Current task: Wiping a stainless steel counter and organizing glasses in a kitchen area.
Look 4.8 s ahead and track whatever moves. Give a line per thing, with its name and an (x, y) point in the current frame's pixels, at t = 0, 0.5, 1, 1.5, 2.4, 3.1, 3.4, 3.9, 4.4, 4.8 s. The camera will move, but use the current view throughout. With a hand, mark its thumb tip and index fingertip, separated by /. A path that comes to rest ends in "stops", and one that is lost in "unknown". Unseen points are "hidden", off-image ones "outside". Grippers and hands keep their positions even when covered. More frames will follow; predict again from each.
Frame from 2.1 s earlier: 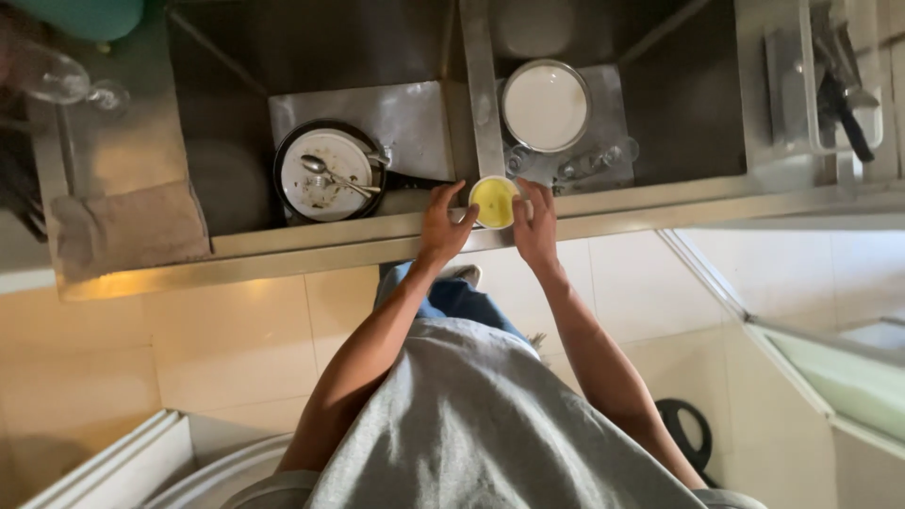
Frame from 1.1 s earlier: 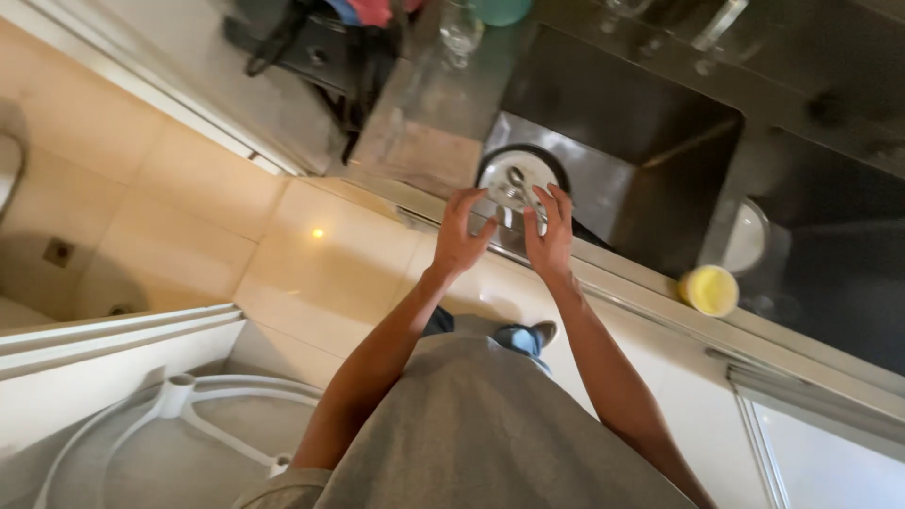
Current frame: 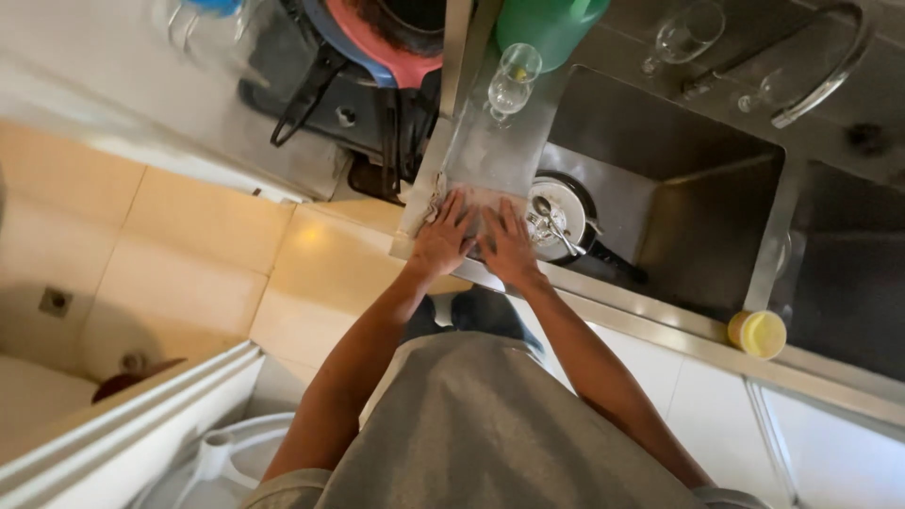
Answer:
beige cleaning cloth: (478, 215) (478, 196) (483, 179) stops
clear stemmed glass: (511, 85) (511, 85) (511, 85) (511, 85) (511, 85) (511, 85) (511, 85) (511, 85) (491, 105) (489, 112)
left hand: (476, 240)/(473, 208) (475, 229)/(482, 187) (481, 217)/(485, 169) (483, 217)/(488, 169) (480, 223)/(483, 178) (480, 219)/(481, 174) (487, 179)/(460, 140) (513, 140)/(464, 92) (514, 131)/(478, 87) (510, 134)/(482, 98)
right hand: (480, 238)/(487, 207) (480, 220)/(489, 189) (484, 203)/(493, 171) (487, 202)/(494, 171) (483, 210)/(489, 179) (485, 206)/(491, 174) (484, 206)/(492, 178) (483, 203)/(493, 169) (483, 206)/(492, 168) (469, 204)/(482, 173)

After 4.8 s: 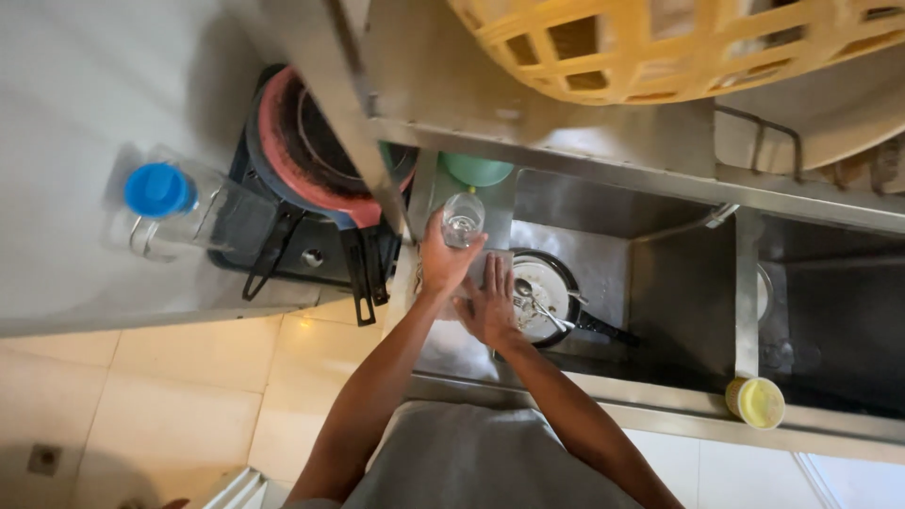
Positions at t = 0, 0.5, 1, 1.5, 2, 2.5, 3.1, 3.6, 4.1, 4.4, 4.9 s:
beige cleaning cloth: (467, 280) (471, 263) (472, 226) (470, 243) (469, 225) (469, 211) (475, 221) (470, 227) (458, 250) stops
clear stemmed glass: (461, 222) (410, 272) (384, 265) (374, 271) (367, 267) (362, 267) (386, 264) (377, 260) (333, 270) (325, 271) (345, 280)
small yellow scrap: (472, 189) (472, 189) (472, 189) (472, 189) (472, 189) (472, 189) (472, 189) (472, 189) (474, 199) (475, 204) (476, 213)
left hand: (484, 236)/(452, 206) (458, 267)/(423, 232) (450, 273)/(414, 239) (438, 281)/(403, 247) (433, 285)/(398, 247) (432, 288)/(400, 251) (446, 285)/(414, 244) (440, 284)/(409, 247) (417, 288)/(382, 253) (410, 290)/(375, 256) (424, 290)/(389, 254)
right hand: (456, 300)/(464, 268) (449, 287)/(454, 249) (452, 260)/(447, 215) (449, 262)/(444, 231) (441, 249)/(442, 233) (441, 236)/(441, 220) (476, 249)/(469, 220) (458, 252)/(449, 227) (465, 216)/(467, 198) (465, 203)/(461, 188) (471, 217)/(476, 208)

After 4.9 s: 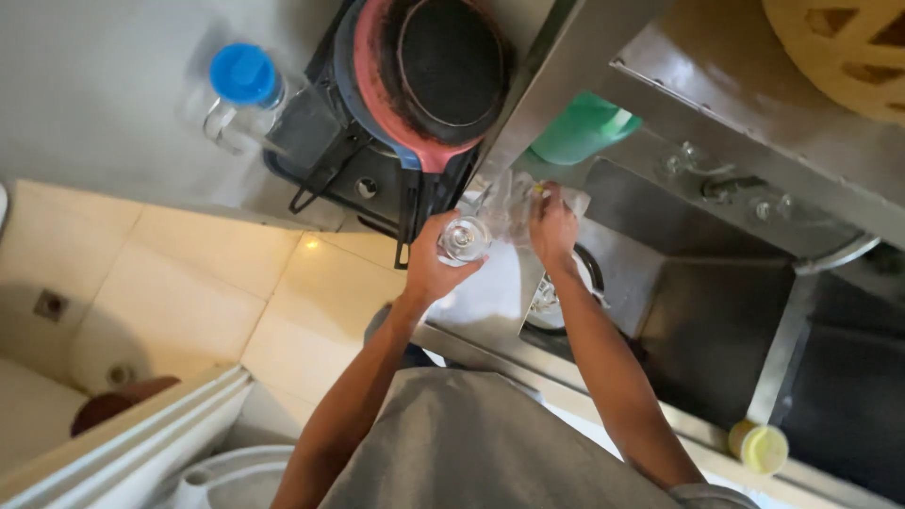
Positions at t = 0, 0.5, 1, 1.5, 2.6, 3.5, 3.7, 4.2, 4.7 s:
clear stemmed glass: (462, 239) (434, 253) (308, 256) (251, 291) (286, 271) (352, 251) (383, 256) (463, 267) (495, 265)
small yellow scrap: (544, 192) (500, 255) (387, 234) (365, 228) (381, 235) hidden hidden hidden hidden
left hand: (483, 260)/(457, 215) (446, 279)/(440, 227) (334, 274)/(303, 231) (281, 301)/(236, 267) (310, 282)/(270, 247) (369, 274)/(350, 226) (398, 282)/(386, 228) (475, 289)/(464, 240) (511, 289)/(490, 240)
right hand: (536, 194)/(543, 187) (501, 257)/(511, 251) (395, 237)/(403, 227) (373, 226)/(378, 217) (395, 228)/(399, 219) (452, 247)/(462, 240) (484, 263)/(493, 259) (546, 269)/(555, 263) (538, 263)/(547, 249)

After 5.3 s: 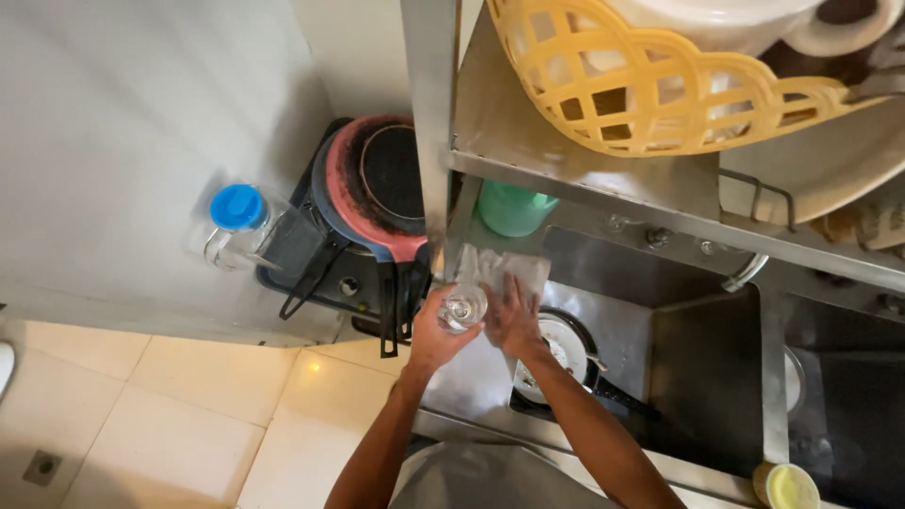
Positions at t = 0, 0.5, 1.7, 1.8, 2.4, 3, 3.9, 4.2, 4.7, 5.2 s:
beige cleaning cloth: (502, 280) (503, 260) (506, 263) (509, 260) (501, 305) (495, 357) (478, 366) stops
clear stemmed glass: (462, 307) (457, 292) (455, 295) (455, 295) (460, 302) (468, 321) (481, 260) (483, 251) (483, 254) (485, 266)
left hand: (481, 325)/(456, 286) (476, 313)/(452, 278) (475, 315)/(451, 279) (475, 315)/(449, 279) (481, 319)/(455, 284) (488, 334)/(462, 297) (499, 278)/(473, 247) (497, 275)/(472, 242) (501, 276)/(470, 244) (497, 305)/(457, 272)
right hand: (488, 314)/(484, 283) (468, 300)/(475, 255) (489, 286)/(493, 256) (487, 282)/(487, 251) (484, 341)/(484, 319) (464, 374)/(480, 342) (482, 299)/(496, 266) (482, 290)/(495, 260) (487, 290)/(499, 256) (500, 317)/(519, 273)

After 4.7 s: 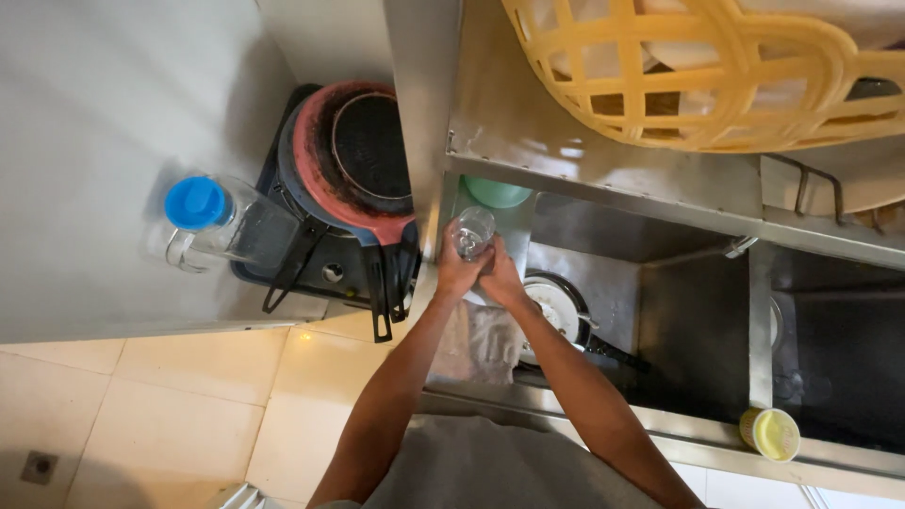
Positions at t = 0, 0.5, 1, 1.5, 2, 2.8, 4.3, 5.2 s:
clear stemmed glass: (628, 172) (628, 172) (628, 172) (628, 172) (628, 172) (628, 172) (628, 172) (614, 201)
left hand: (492, 251)/(457, 218) (490, 281)/(445, 248) (506, 333)/(468, 288) (531, 396)/(505, 344) (584, 407)/(559, 353) (639, 371)/(619, 325) (628, 237)/(595, 196) (614, 209)/(589, 185)
right hand: (479, 266)/(489, 229) (494, 292)/(511, 245) (519, 335)/(548, 292) (557, 392)/(596, 359) (607, 395)/(646, 361) (664, 368)/(704, 336) (629, 234)/(674, 199) (611, 209)/(625, 187)

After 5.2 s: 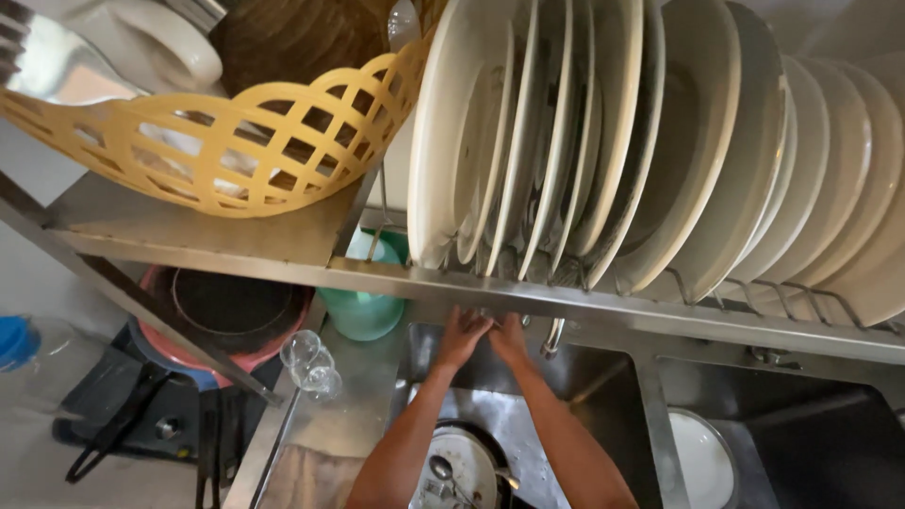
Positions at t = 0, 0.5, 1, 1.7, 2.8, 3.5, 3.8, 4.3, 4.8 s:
clear stemmed glass: (484, 314) (501, 328) (506, 398) (371, 426) (299, 424) (290, 413) stops
left hand: (486, 321)/(465, 304) (508, 351)/(481, 318) (512, 412)/(477, 373) (395, 438)/(362, 411) (344, 431)/(317, 407) (346, 448)/(321, 439) (393, 453)/(372, 443) (510, 460)/(490, 435) (623, 475)/(595, 441)
right hand: (486, 321)/(494, 300) (495, 352)/(526, 309) (501, 413)/(531, 373) (387, 440)/(404, 386) (337, 439)/(352, 388) (356, 441)/(378, 385) (396, 446)/(424, 396) (514, 461)/(541, 415) (632, 483)/(659, 439)

